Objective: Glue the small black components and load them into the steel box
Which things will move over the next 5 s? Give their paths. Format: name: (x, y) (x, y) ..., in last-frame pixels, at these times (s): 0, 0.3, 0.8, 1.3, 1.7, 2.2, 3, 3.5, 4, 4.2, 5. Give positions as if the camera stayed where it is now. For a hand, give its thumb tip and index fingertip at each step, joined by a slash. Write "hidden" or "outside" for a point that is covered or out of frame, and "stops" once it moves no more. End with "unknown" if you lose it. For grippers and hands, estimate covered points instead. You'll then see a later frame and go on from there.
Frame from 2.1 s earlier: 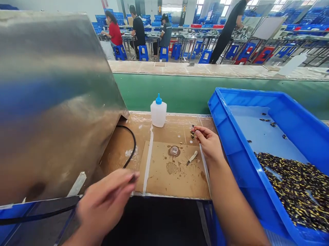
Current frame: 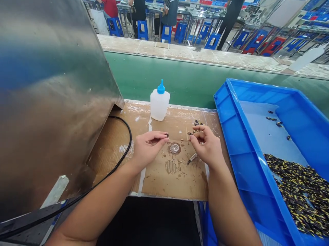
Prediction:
small dark oval piece: (167, 135) (166, 134) (167, 136) (165, 133) (165, 133) (166, 134) (164, 136) (161, 132) (161, 131) (162, 131) (157, 188)
small black and yellow component: (191, 134) (189, 140) (186, 144) (176, 145) (176, 145) (177, 145) (181, 142) (181, 146) (200, 145) (181, 149) (171, 196)
left hand: (168, 139)/(168, 138) (167, 138)/(167, 137) (169, 138)/(167, 138) (168, 136)/(165, 135) (167, 136)/(165, 134) (167, 136)/(165, 135) (165, 136)/(161, 139) (162, 132)/(158, 135) (162, 131)/(158, 134) (163, 133)/(159, 135) (157, 192)/(157, 188)
right hand: (191, 136)/(189, 132) (192, 142)/(187, 142) (188, 144)/(186, 145) (183, 145)/(177, 146) (183, 146)/(177, 147) (182, 145)/(177, 146) (183, 143)/(183, 142) (188, 147)/(188, 149) (196, 150)/(197, 146) (191, 155)/(189, 153) (173, 198)/(178, 204)

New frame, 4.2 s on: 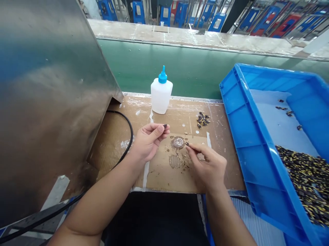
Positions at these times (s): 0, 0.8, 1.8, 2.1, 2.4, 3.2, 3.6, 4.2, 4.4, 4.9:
small dark oval piece: (165, 126) (163, 191) (161, 240) (163, 239) (165, 243) (169, 216) (168, 213) (174, 236) (173, 234) (171, 231)
small black and yellow component: (187, 144) (179, 199) (171, 236) (171, 233) (172, 237) (174, 229) (171, 214) (178, 238) (177, 236) (174, 235)
left hand: (166, 128)/(162, 130) (164, 196)/(163, 190) (161, 245)/(161, 240) (163, 245)/(163, 239) outside/(166, 242) (168, 224)/(168, 222) (165, 211)/(160, 205) (168, 227)/outside (168, 226)/(172, 245) (167, 224)/(171, 229)
right hand: (197, 151)/(195, 149) (181, 200)/(189, 211) (181, 235)/outside (181, 233)/outside (181, 233)/outside (180, 225)/outside (180, 226)/outside (183, 238)/outside (183, 236)/outside (182, 241)/outside

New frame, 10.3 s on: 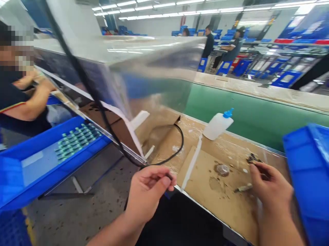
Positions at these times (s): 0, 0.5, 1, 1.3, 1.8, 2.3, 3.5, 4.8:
small dark oval piece: (169, 177) (217, 178) (217, 178) (214, 180) (213, 180) (209, 179) (201, 171) (200, 169)
small black and yellow component: hidden (254, 163) (234, 189) (228, 195) (223, 196) (219, 196) (240, 167) (230, 165)
left hand: (172, 179)/(169, 172) (218, 180)/(214, 174) (216, 179)/(217, 177) (215, 177)/(220, 179) (215, 184)/(214, 172) (209, 178)/(210, 170) (202, 174)/(201, 173) (199, 171)/(199, 170)
right hand: (250, 166)/(253, 164) (253, 164)/(252, 163) (236, 192)/(236, 188) (226, 196)/(226, 193) (222, 198)/(222, 195) (217, 198)/(217, 194) (243, 169)/(243, 165) (234, 166)/(231, 162)

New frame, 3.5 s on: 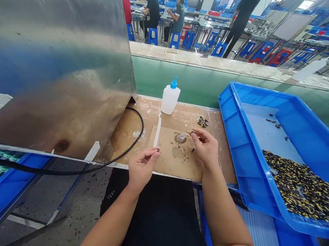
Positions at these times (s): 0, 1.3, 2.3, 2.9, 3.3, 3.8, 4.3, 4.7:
small dark oval piece: (158, 150) (158, 148) (158, 148) (155, 151) (157, 155) (158, 162) (160, 166) (160, 167)
small black and yellow component: (190, 133) (183, 134) (186, 136) (186, 144) (173, 158) (166, 165) (165, 168) (164, 168)
left hand: (159, 153)/(158, 152) (158, 150)/(157, 149) (158, 151)/(158, 150) (153, 150)/(153, 152) (156, 154)/(156, 155) (157, 163)/(157, 162) (159, 168)/(159, 166) (159, 168)/(160, 167)
right hand: (192, 134)/(192, 130) (186, 134)/(184, 131) (188, 134)/(188, 133) (188, 143)/(189, 142) (173, 158)/(173, 156) (169, 166)/(168, 164) (169, 169)/(167, 168) (170, 170)/(166, 169)

